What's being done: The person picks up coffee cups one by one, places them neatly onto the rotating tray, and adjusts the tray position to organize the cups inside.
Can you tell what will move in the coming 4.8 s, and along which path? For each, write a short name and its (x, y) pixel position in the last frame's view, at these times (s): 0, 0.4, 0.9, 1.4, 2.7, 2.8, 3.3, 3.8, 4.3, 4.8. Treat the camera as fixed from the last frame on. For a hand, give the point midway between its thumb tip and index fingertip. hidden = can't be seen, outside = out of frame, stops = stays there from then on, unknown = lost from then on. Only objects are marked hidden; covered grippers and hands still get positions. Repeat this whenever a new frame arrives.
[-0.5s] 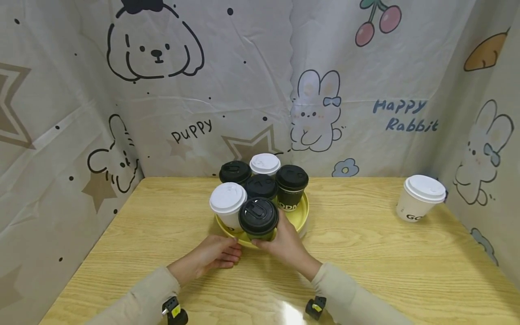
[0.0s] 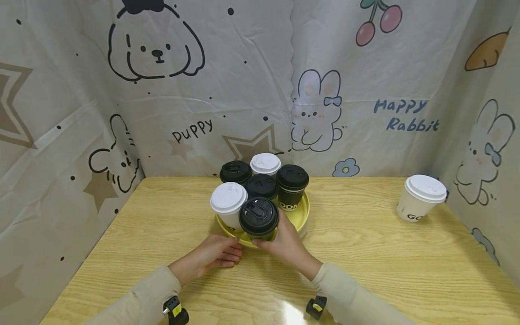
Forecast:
green coffee cup with black lid: (259, 220) (259, 220) (258, 220) (247, 218) (242, 217) (241, 216) (235, 213) stops
left hand: (236, 242) (236, 242) (235, 241) (223, 232) (246, 244) (245, 244) (233, 239) stops
right hand: (256, 221) (257, 220) (266, 221) (290, 220) (309, 220) (310, 220) (323, 219) (327, 218) (333, 212) (377, 188)

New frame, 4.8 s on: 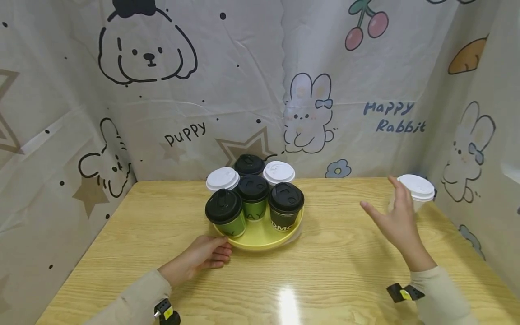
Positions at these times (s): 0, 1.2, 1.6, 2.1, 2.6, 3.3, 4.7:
white coffee cup with white lid: (414, 195) (410, 196) (408, 194) (368, 176) (318, 191) (264, 219) (262, 223)
right hand: (368, 188) (403, 189) (399, 186) (358, 173) (311, 189) (259, 216) (259, 222)

